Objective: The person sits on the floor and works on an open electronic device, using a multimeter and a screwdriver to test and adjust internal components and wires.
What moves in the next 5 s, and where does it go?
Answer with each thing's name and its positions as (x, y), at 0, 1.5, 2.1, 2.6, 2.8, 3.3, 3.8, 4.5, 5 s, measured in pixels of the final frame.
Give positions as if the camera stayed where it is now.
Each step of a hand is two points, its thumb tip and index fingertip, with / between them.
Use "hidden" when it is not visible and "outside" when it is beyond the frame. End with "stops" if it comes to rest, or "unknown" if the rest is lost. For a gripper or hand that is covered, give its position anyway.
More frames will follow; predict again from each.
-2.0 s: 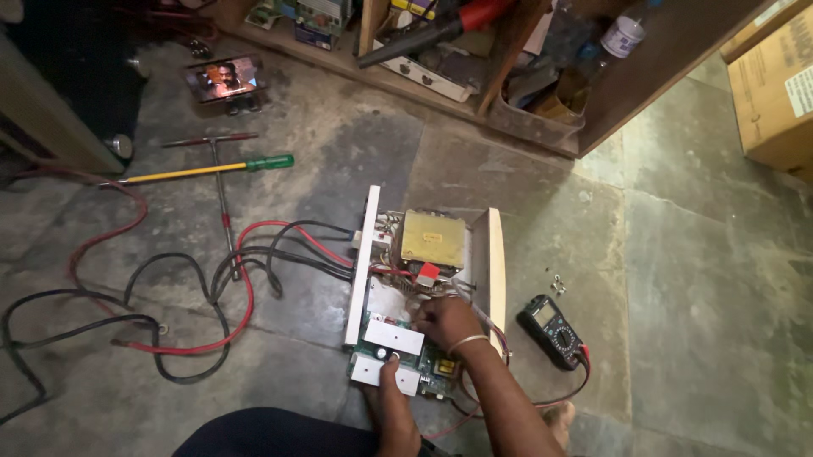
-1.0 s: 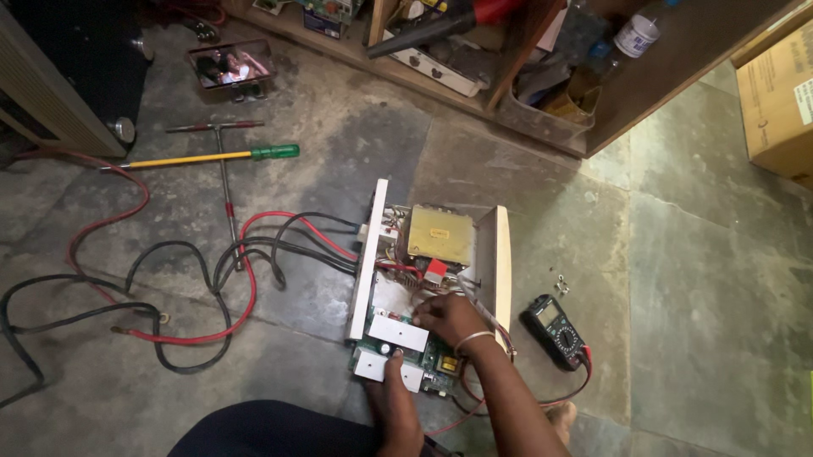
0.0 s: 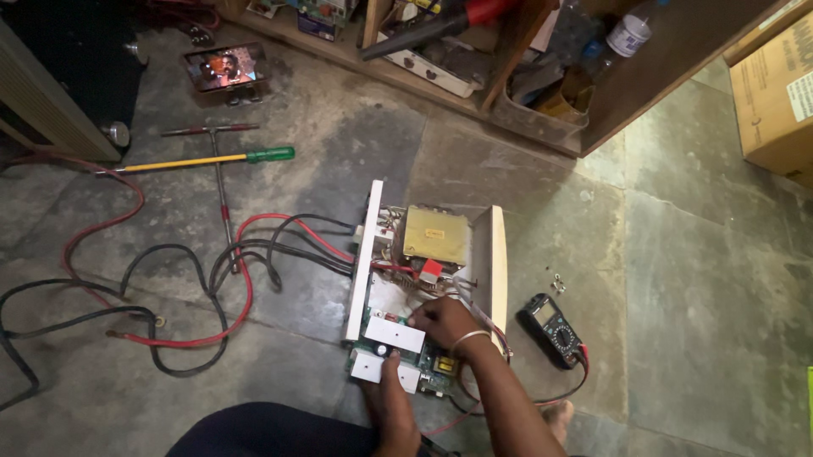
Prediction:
green circuit board with heat sinks: (403, 354) (402, 353) (403, 351) (404, 348) (404, 346) (409, 338) (407, 335) (411, 315) (410, 309)
multicolored wire bundle with connectors: (489, 320) (468, 289) (478, 291) (488, 290) (490, 291) (494, 269) (482, 308) stops
left hand: (394, 356)/(383, 343) (404, 354)/(382, 336) (414, 352)/(378, 348) (413, 351)/(383, 344) (415, 353)/(392, 346) (424, 347)/(400, 335) (421, 341)/(402, 342) (418, 339)/(408, 336) (414, 343)/(401, 334)
right hand: (415, 321)/(413, 320) (462, 331)/(461, 304) (450, 310)/(453, 309) (459, 338)/(457, 322) (455, 335)/(458, 319) (466, 288)/(461, 281) (431, 373)/(427, 300) (420, 358)/(420, 289) (417, 348)/(422, 279)

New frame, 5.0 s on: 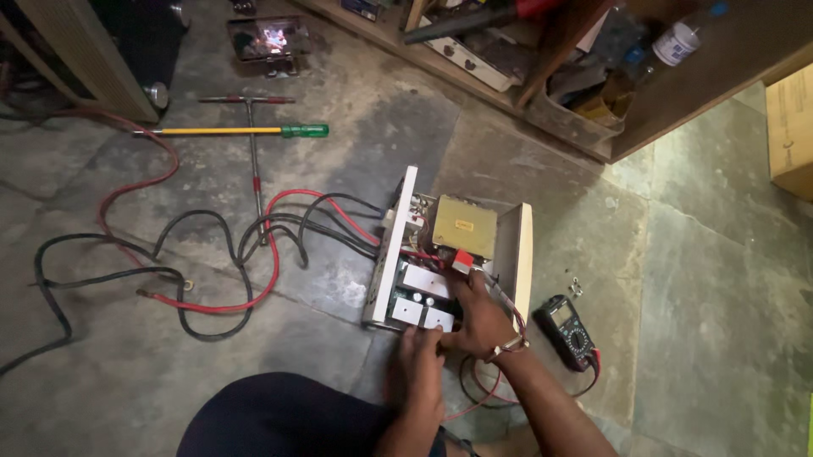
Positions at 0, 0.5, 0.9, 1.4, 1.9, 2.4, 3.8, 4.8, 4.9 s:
left hand: (434, 332)/(419, 323) (440, 332)/(429, 320) (442, 334)/(431, 324) (439, 335)/(421, 323) (439, 339)/(429, 327) (452, 353)/(453, 348) (445, 368)/(443, 363) (473, 346)/(488, 358) (469, 343)/(486, 356)
right hand: (440, 336)/(450, 271) (442, 335)/(453, 273) (445, 337)/(454, 285) (442, 343)/(452, 282) (490, 456)/(473, 421) (598, 327)/(591, 316) (582, 291)/(587, 292) (562, 330)/(552, 323) (511, 394)/(507, 379)

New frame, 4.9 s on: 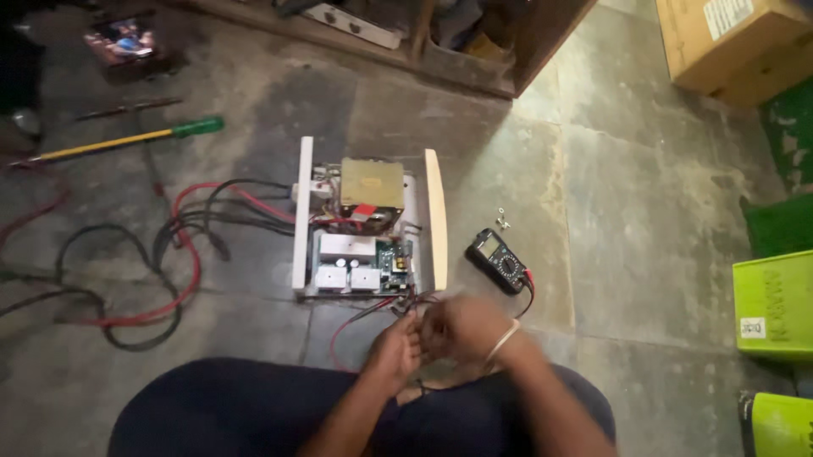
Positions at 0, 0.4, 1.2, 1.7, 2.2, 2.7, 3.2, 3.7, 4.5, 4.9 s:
multicolored wire bundle with connectors: (412, 260) (412, 260) (417, 272) (433, 259) (443, 227) (434, 194) (429, 206) (435, 210) (407, 244) (407, 244)
left hand: (411, 311)/(432, 320) (416, 334)/(435, 333) (411, 327)/(412, 309) (449, 336)/(442, 309) (437, 329)/(439, 319) (435, 330)/(439, 324) (421, 334)/(430, 321) (420, 333)/(428, 319) (414, 321)/(419, 315) (413, 317)/(415, 309)
right hand: (434, 346)/(430, 333) (416, 369)/(420, 360) (412, 322)/(412, 300) (450, 277)/(446, 266) (466, 227)/(468, 219) (421, 218)/(429, 184) (425, 214)/(438, 181) (459, 206)/(480, 189) (423, 262)/(419, 246) (423, 259)/(420, 245)

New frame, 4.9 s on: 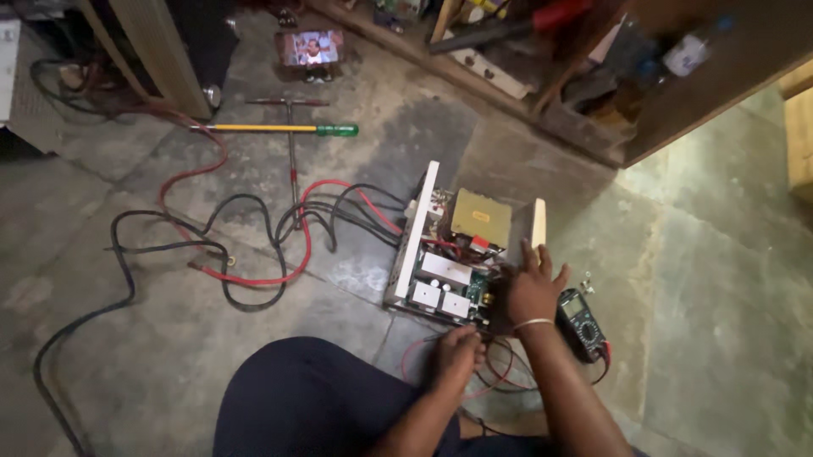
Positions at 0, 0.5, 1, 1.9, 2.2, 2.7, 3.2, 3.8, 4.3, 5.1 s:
left hand: (476, 335)/(476, 327) (475, 332)/(473, 333) (474, 334)/(474, 333) (476, 337)/(473, 332) (477, 338)/(475, 333) (477, 337)/(475, 332) (476, 337)/(474, 332) (461, 320)/(463, 332) (438, 304)/(441, 314) (434, 301)/(442, 314)
right hand: (503, 282)/(502, 268) (503, 278)/(501, 271) (503, 279)/(503, 274) (499, 283)/(502, 277) (497, 284)/(504, 279) (498, 283)/(505, 276) (497, 284)/(504, 280) (517, 284)/(516, 278) (515, 290)/(503, 273) (505, 280)/(500, 275)

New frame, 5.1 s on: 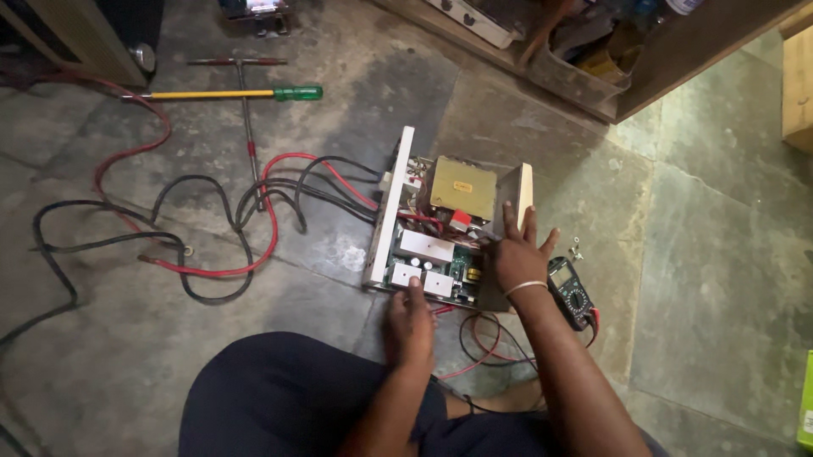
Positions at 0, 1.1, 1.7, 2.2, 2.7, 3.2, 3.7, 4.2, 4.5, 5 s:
yellow screwdriver with green handle: (230, 94) (230, 94) (230, 94) (230, 94) (230, 94) (230, 94) (230, 94) (221, 76) (274, 173) (548, 308)
left hand: (413, 278)/(424, 291) (415, 283)/(422, 299) (415, 283)/(425, 305) (437, 314)/(438, 299) (383, 286)/(389, 269) (294, 181)/(309, 183) (277, 110)/(274, 95) (244, 82)/(229, 76) (291, 206)/(295, 192) (438, 320)/(451, 320)
right hand: (489, 251)/(484, 245) (486, 255)/(486, 239) (488, 266)/(479, 244) (524, 346)/(523, 314) (513, 377)/(502, 337) (467, 424)/(445, 373) (463, 399)/(453, 359) (466, 396)/(460, 348) (485, 385)/(472, 347) (545, 339)/(532, 329)

